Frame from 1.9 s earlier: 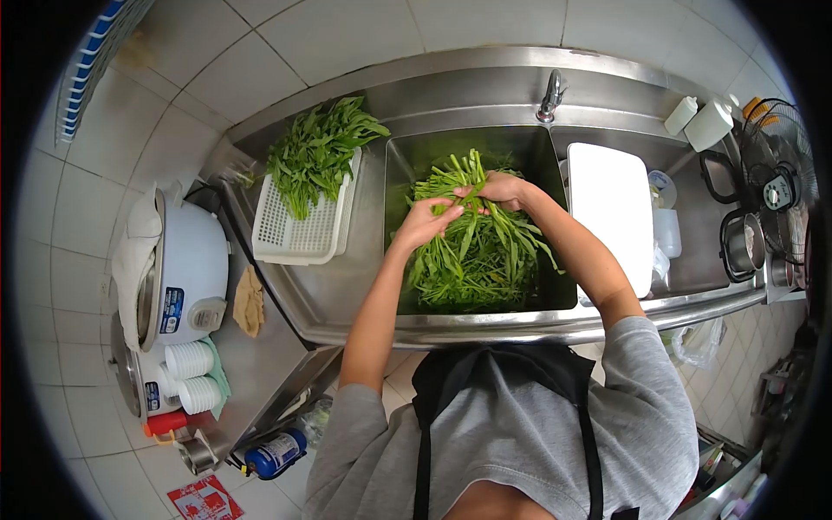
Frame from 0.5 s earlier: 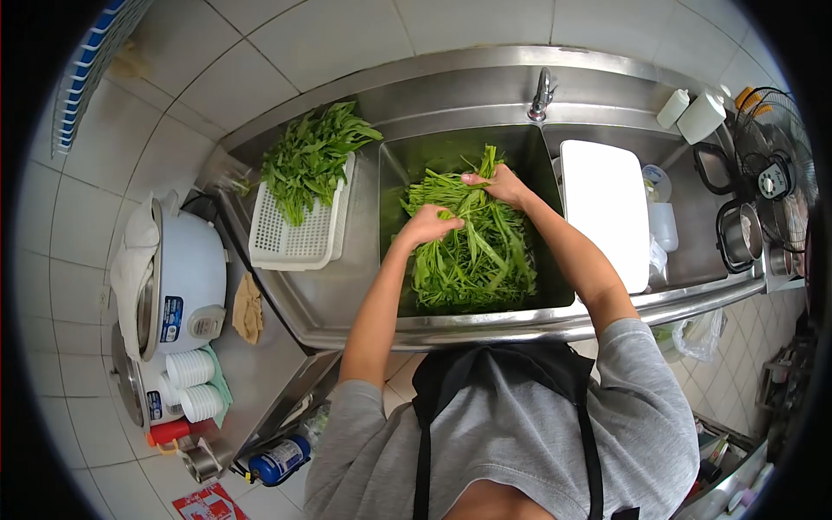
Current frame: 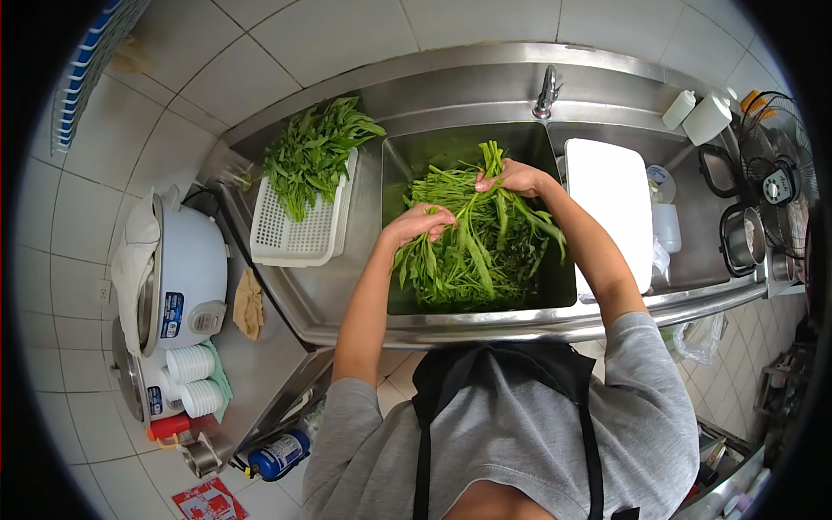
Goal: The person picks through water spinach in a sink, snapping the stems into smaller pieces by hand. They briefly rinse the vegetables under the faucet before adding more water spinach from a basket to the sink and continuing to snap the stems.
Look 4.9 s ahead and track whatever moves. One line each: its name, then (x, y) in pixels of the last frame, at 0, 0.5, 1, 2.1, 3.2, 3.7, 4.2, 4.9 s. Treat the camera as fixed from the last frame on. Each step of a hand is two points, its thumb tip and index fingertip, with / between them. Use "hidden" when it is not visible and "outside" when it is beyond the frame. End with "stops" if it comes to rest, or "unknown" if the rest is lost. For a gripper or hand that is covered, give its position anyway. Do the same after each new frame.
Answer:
bunch of water spinach: (471, 214) (469, 211) (473, 205) (485, 206) (487, 201) (459, 202) (449, 196) (416, 225)
left hand: (453, 216)/(456, 226) (446, 213)/(445, 220) (468, 219)/(461, 213) (425, 197)/(433, 206) (485, 223)/(476, 223) (441, 220)/(433, 224) (425, 220)/(418, 218) (405, 236)/(401, 234)
right hand: (475, 186)/(479, 183) (469, 186)/(484, 186) (459, 189)/(482, 196) (480, 153)/(482, 161) (495, 130)/(485, 144) (483, 160)/(480, 162) (488, 165)/(484, 174) (537, 166)/(531, 169)

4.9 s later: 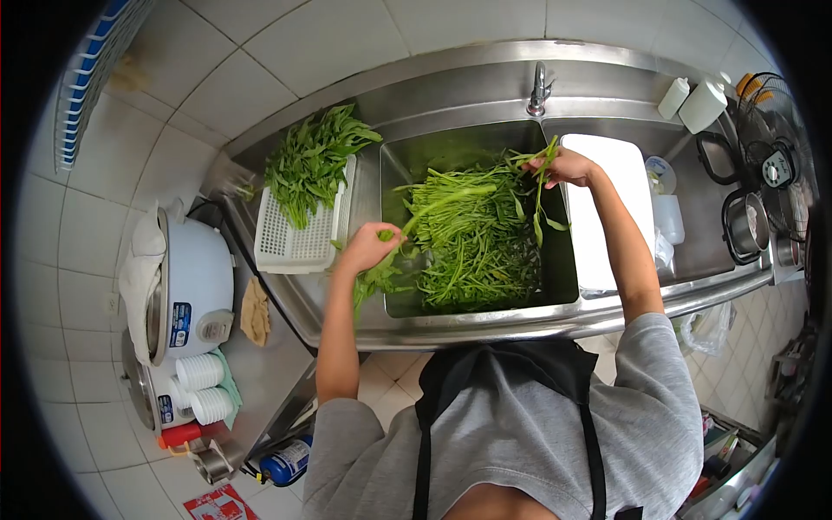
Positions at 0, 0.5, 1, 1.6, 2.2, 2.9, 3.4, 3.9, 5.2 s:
bunch of water spinach: (413, 227) (451, 218) (468, 217) (470, 211) (452, 227) (470, 240) (473, 265) (506, 189) (527, 168)
left hand: (403, 239)/(399, 237) (449, 213)/(443, 212) (468, 219)/(465, 219) (468, 194)/(467, 198) (430, 205)/(434, 211) (484, 217)/(477, 219) (461, 234)/(464, 242) (506, 152)/(505, 160) (547, 152)/(532, 149)
right hand: (531, 163)/(526, 167) (519, 174)/(512, 171) (490, 172)/(495, 177) (474, 185)/(477, 186) (494, 166)/(492, 168) (481, 197)/(485, 203) (496, 229)/(504, 243) (553, 87)/(553, 84) (511, 178)/(517, 157)

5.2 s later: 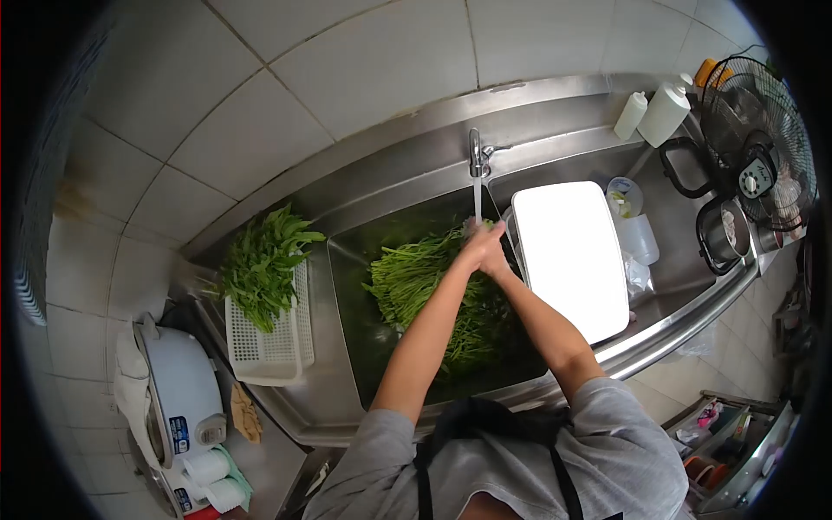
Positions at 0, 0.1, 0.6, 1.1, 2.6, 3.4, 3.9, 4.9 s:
bunch of water spinach: (478, 240) (482, 241) (473, 257) (457, 244) (448, 253) (484, 268) (404, 259) (284, 274)
left hand: (497, 224)/(481, 218) (506, 236)/(481, 213) (487, 215)/(486, 210) (424, 243)/(426, 255) (434, 255)/(438, 259) (495, 255)/(496, 250) (380, 249)/(377, 248) (264, 298)/(276, 301)
right hand: (464, 253)/(468, 228) (476, 236)/(470, 226) (474, 243)/(464, 231) (469, 221)/(479, 208) (460, 238)/(461, 232) (505, 143)/(503, 150) (435, 222)/(440, 196) (270, 257)/(259, 238)

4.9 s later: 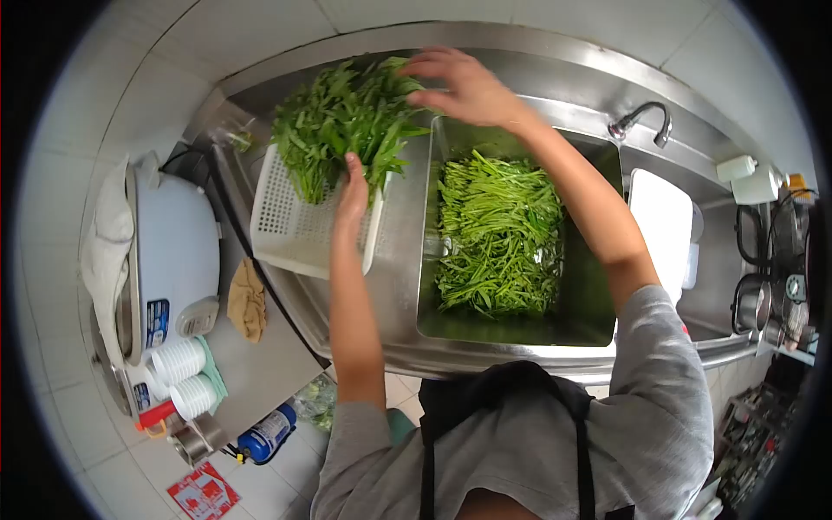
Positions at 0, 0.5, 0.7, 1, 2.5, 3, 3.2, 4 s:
bunch of water spinach: (501, 201) (501, 201) (501, 198) (509, 197) (601, 124) (575, 123) (598, 112) (616, 212)
left hand: (348, 157)/(348, 167) (417, 233)/(411, 228) (467, 251)/(464, 244) (486, 249)/(481, 247) (517, 207)/(503, 181) (532, 158)/(527, 163) (513, 179)/(497, 176) (573, 171)/(562, 162)
right hand: (416, 101)/(404, 72) (491, 225)/(485, 210) (500, 211)/(495, 194) (511, 203)/(507, 180) (589, 73)/(584, 68) (570, 76)/(569, 69) (590, 59)/(589, 54) (610, 162)/(591, 131)

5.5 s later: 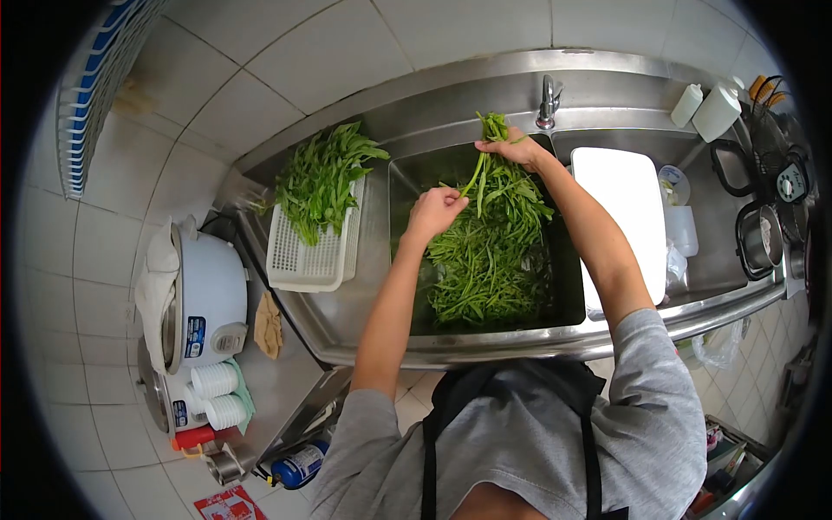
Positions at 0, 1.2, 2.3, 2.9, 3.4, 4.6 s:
bunch of water spinach: (504, 188) (509, 182) (519, 197) (522, 197) (519, 197) (520, 207)
left hand: (464, 196)/(453, 198) (454, 168)/(446, 161) (485, 212)/(479, 212) (474, 213)/(479, 223) (468, 206)/(468, 211) (426, 190)/(435, 195)
right hand: (476, 147)/(482, 146) (477, 140)/(484, 143) (516, 166)/(501, 156) (488, 152)/(492, 159) (484, 159)/(494, 167) (484, 177)/(491, 179)

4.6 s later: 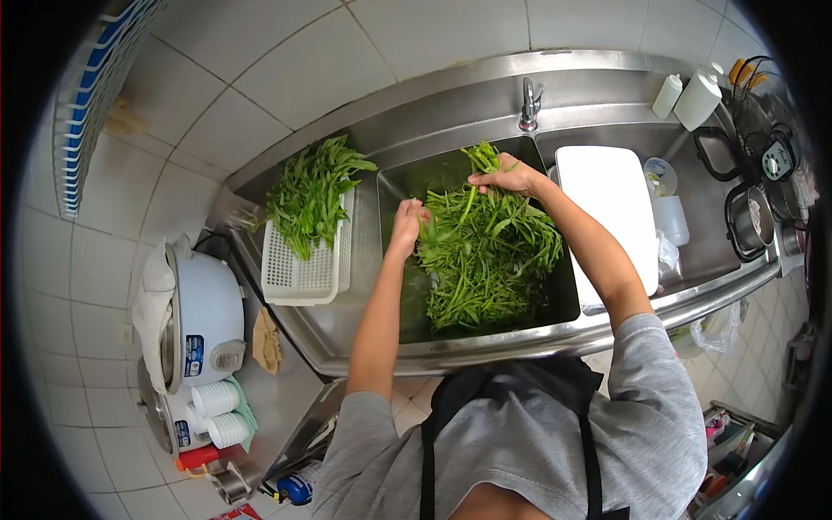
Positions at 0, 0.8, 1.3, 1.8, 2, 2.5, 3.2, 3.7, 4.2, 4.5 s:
left hand: (415, 199)/(424, 203) (482, 230)/(473, 228) (458, 218)/(447, 222) (469, 236)/(463, 238) (453, 235)/(455, 241) (459, 229)/(461, 237) (421, 223)/(426, 226) (414, 227)/(414, 230) (449, 222)/(441, 225) (455, 236)/(450, 230)
right hand: (471, 182)/(478, 183) (483, 182)/(473, 174) (490, 187)/(489, 183) (483, 179)/(485, 178) (485, 176)/(498, 174) (475, 175)/(485, 178) (481, 162)/(491, 164) (491, 175)/(494, 174) (482, 192)/(477, 179) (506, 185)/(483, 165)

